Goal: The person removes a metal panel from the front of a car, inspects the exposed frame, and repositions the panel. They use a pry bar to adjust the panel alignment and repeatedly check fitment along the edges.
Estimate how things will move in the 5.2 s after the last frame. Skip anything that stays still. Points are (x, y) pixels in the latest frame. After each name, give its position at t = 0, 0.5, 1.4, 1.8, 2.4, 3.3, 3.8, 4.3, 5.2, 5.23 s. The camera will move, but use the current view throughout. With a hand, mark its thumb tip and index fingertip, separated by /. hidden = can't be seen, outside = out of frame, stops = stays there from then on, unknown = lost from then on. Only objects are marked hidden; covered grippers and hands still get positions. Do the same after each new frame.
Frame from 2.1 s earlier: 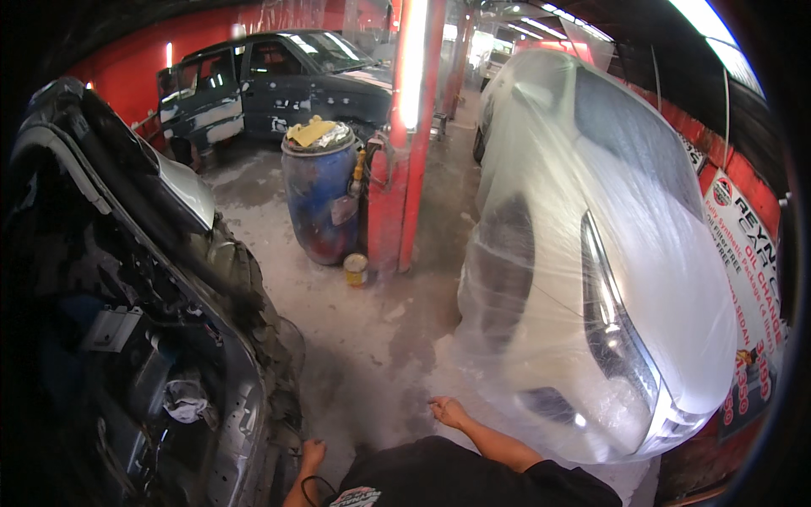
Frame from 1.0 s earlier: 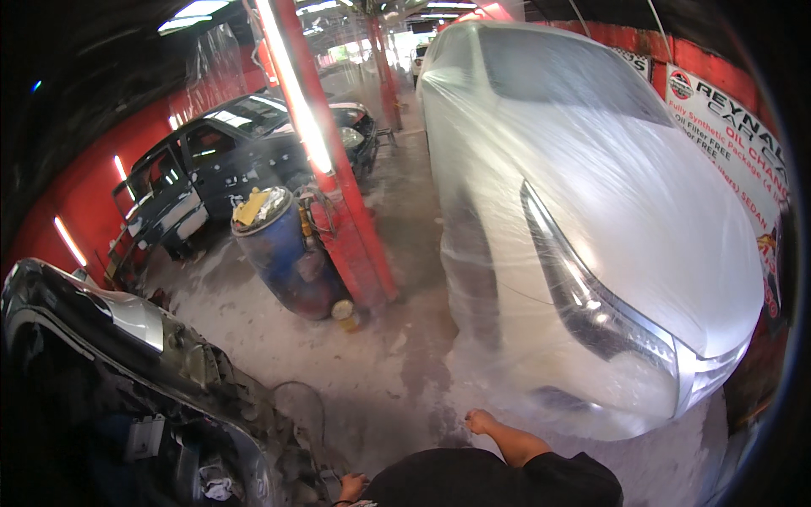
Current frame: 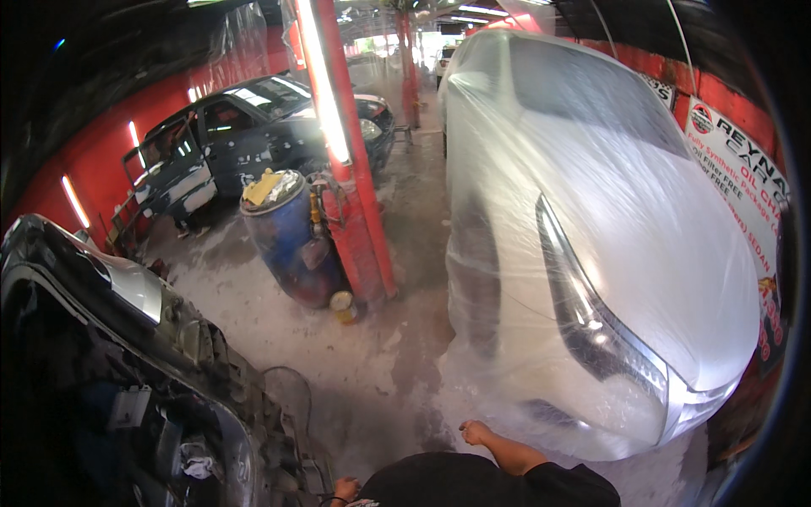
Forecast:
left hand: (363, 475)/(360, 480) (360, 481)/(362, 484) (356, 482)/(358, 484) (358, 487)/(362, 491) (352, 492)/(354, 494) outside outside outside outside outside
right hand: (464, 434)/(460, 430) (464, 432)/(459, 429) (452, 426)/(448, 421) (451, 431)/(447, 428) (439, 432)/(435, 430) (394, 429)/(390, 428) (412, 432)/(410, 433) (384, 470)/(384, 471) outside outside

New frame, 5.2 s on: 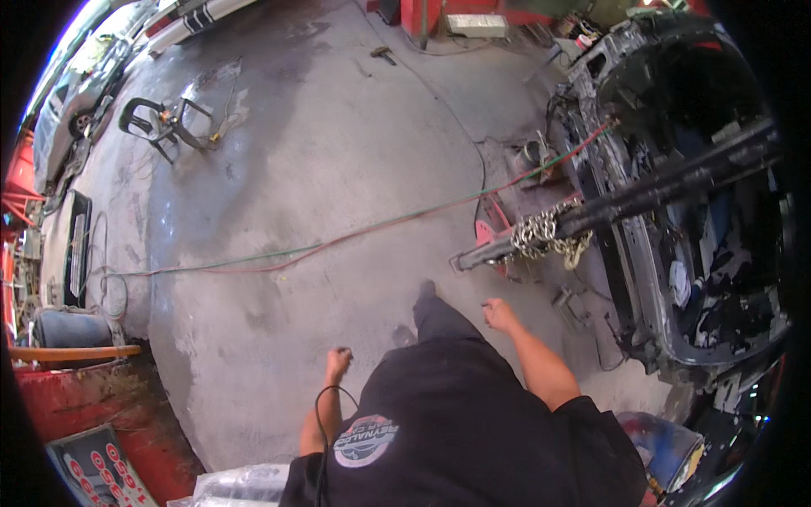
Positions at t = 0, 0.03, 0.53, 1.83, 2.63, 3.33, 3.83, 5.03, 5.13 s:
long rusty flat metal bar: (424, 20) (424, 20) (424, 20) (424, 20) (424, 20) outside stops
left hand: (347, 349)/(350, 351) (349, 352)/(352, 354) (313, 288)/(316, 289) (309, 73)/(311, 77) outside outside stops
right hand: (486, 307)/(481, 302) (485, 306)/(480, 301) (437, 220)/(433, 217) (406, 81)/(404, 82) (428, 22)/(429, 25) (391, 20)/(393, 25) (412, 26)/(415, 31) stops

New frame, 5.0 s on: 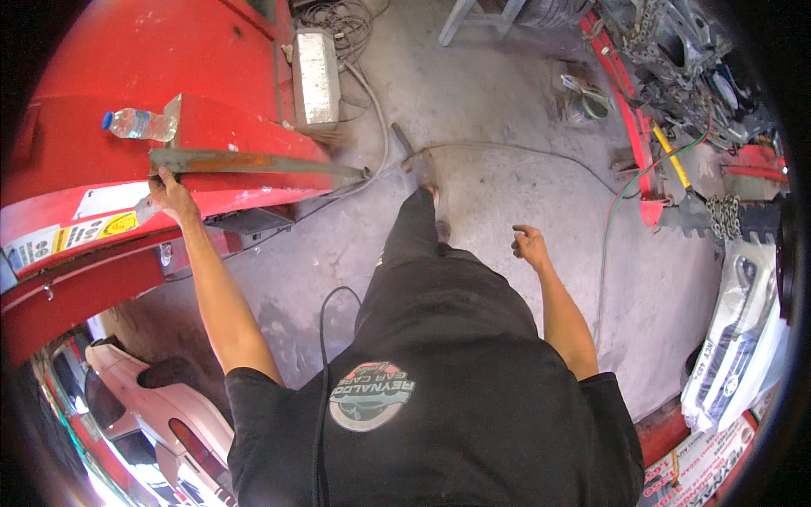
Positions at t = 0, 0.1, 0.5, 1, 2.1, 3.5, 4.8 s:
long rusty flat metal bar: (253, 162) (253, 160) (255, 165) (258, 163) (245, 122) (243, 121) (248, 139)
left hand: (161, 166)/(160, 161) (163, 165)/(161, 161) (165, 164)/(162, 163) (166, 164)/(164, 159) (164, 52)/(162, 54) (193, 72)/(175, 99) (351, 141)/(352, 145)
right hand: (517, 235)/(513, 228) (518, 227)/(513, 220) (527, 265)/(523, 259) (519, 234)/(514, 228) (493, 116)/(489, 112) (515, 168)/(512, 166) (522, 169)/(517, 166)

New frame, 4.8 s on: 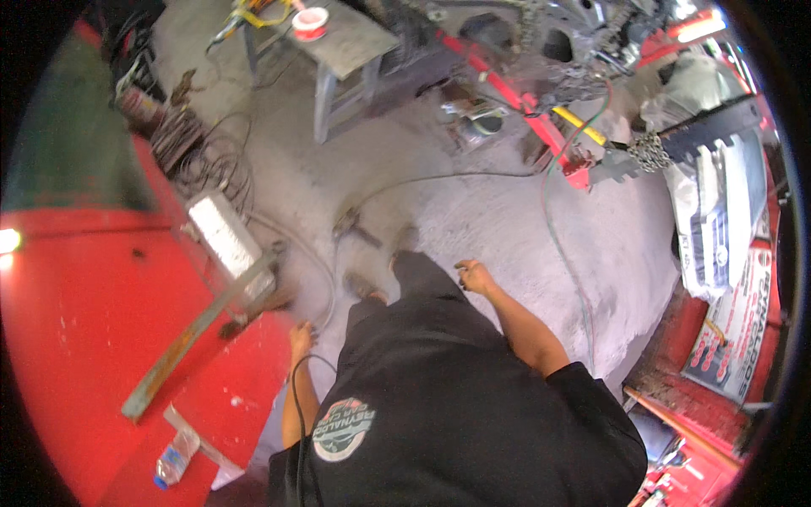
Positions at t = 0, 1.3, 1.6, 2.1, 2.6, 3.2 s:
left hand: (310, 323)/(310, 322) (329, 210)/(329, 213) (339, 98)/(340, 101) (359, 129)/(357, 135) (378, 116)/(379, 119) (480, 103)/(474, 106)
right hand: (462, 271)/(456, 267) (495, 200)/(491, 197) (488, 222)/(483, 220) (479, 220)/(474, 216) (492, 231)/(487, 226) (498, 276)/(493, 273)

